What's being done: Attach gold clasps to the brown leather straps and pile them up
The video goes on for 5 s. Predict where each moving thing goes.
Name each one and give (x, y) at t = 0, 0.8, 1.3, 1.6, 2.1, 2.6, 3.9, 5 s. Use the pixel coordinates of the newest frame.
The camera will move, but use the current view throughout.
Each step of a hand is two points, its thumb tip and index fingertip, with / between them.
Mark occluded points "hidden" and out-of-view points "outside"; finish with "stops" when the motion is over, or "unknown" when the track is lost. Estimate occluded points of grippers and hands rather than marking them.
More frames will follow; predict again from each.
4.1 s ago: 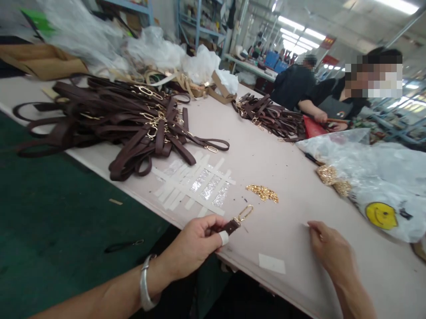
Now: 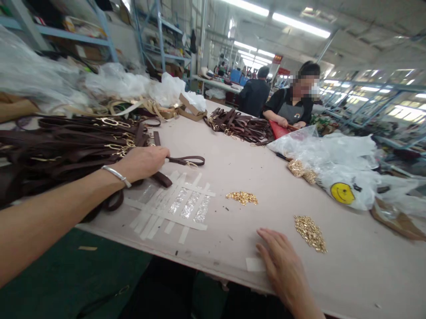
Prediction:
brown leather strap with gold clasp: (170, 159) (198, 228) (211, 249) (210, 252) (215, 255) (212, 248) (210, 244) (216, 275)
left hand: (165, 160)/(168, 163) (198, 243)/(206, 226) (211, 259)/(223, 241) (213, 261)/(225, 243) (205, 271)/(219, 246) (210, 253)/(215, 244) (214, 253)/(218, 247) (217, 281)/(217, 280)
right hand: (261, 247)/(257, 234) (244, 223)/(248, 224) (215, 254)/(217, 254) (218, 256)/(218, 255) (218, 256)/(228, 257) (295, 218)/(295, 212) (218, 252)/(219, 247) unknown

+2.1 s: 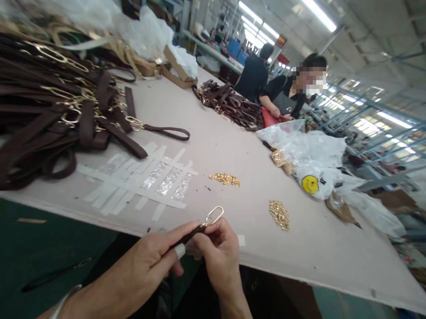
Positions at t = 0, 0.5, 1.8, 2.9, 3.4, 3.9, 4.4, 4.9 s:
brown leather strap with gold clasp: (192, 234) (189, 227) (188, 223) (191, 252) hidden hidden hidden hidden
brown leather strap with gold clasp: (166, 132) (166, 132) (166, 132) (166, 132) (166, 132) (171, 134) (151, 132) (186, 209)
left hand: (180, 249)/(197, 225) (187, 232)/(192, 223) (191, 232)/(196, 226) (191, 258)/(192, 258) (174, 166)/(179, 154) (165, 125)/(158, 127) (157, 139)/(158, 132) (187, 221)/(197, 206)
right hand: (196, 235)/(206, 235) (271, 203)/(271, 197) (196, 231)/(196, 226) unknown

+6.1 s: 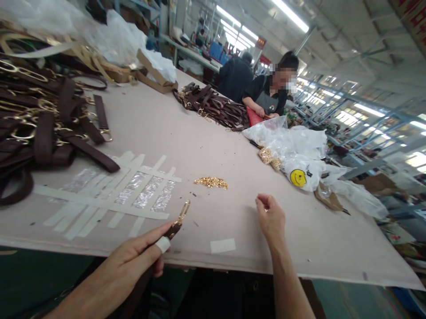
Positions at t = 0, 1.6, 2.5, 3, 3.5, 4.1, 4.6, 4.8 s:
brown leather strap with gold clasp: (172, 231) (164, 242) hidden hidden hidden hidden hidden hidden
brown leather strap with gold clasp: (95, 153) (95, 153) (95, 153) (105, 167) (124, 189) (138, 210) (133, 209) (133, 212)
left hand: (168, 239)/(173, 225) (161, 253)/(176, 239) (198, 270)/(193, 265) (92, 148)/(103, 146) (129, 216)/(134, 221) (126, 219)/(129, 215) (117, 221)/(136, 209) (125, 229)/(142, 210)
right hand: (256, 201)/(255, 199) (179, 243)/(186, 237) unknown

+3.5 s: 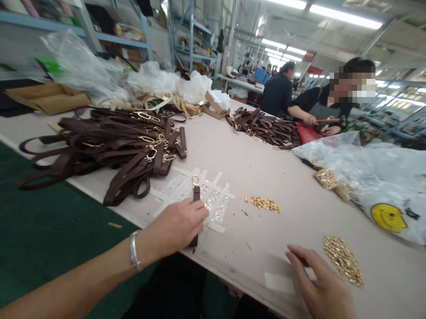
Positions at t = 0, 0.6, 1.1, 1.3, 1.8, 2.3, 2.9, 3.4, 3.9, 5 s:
brown leather strap with gold clasp: (196, 197) (204, 216) (204, 215) (204, 218) (218, 236) (220, 244) (233, 248) (233, 248) (234, 251) (237, 256)
left hand: (201, 220)/(203, 225) (198, 223)/(199, 220) (197, 223)/(208, 216) (202, 232)/(212, 218) (217, 249)/(231, 232) (218, 255)/(233, 238) (233, 259)/(237, 240) (236, 263)/(238, 247) (238, 265)/(238, 257) (231, 267)/(247, 264)
right hand: (291, 260)/(288, 253) (250, 201)/(250, 205) (252, 202)/(248, 204) (252, 202)/(249, 205) (224, 242)/(223, 238) (227, 252)/(226, 253) (295, 262)/(294, 258) (346, 271)/(341, 265) (342, 263)/(334, 257) (250, 265)/(248, 265)

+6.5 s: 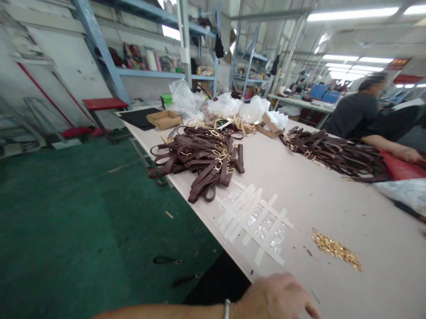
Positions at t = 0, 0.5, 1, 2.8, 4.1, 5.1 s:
brown leather strap with gold clasp: hidden hidden (250, 164) (258, 223) (310, 315) (310, 305)
brown leather strap with gold clasp: (240, 156) (240, 156) (257, 164) (282, 229) stops
left hand: outside (253, 171)/(250, 160) (258, 179)/(258, 173) (279, 219)/(286, 220) outside outside/(325, 311)

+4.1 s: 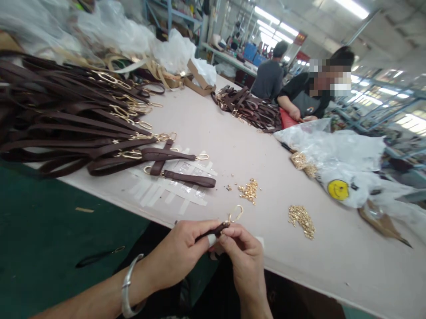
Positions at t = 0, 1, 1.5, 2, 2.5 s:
brown leather strap with gold clasp: (214, 232) (218, 226) (221, 223) (219, 224) (223, 224)
left hand: (218, 239)/(233, 236) (226, 237)/(229, 224) (226, 238)/(227, 228) (223, 234)/(226, 228) (223, 232)/(230, 227)
right hand: (224, 236)/(224, 239) (293, 222)/(289, 217) (286, 220)/(284, 217) (228, 231)/(227, 231) (233, 233)/(231, 232)

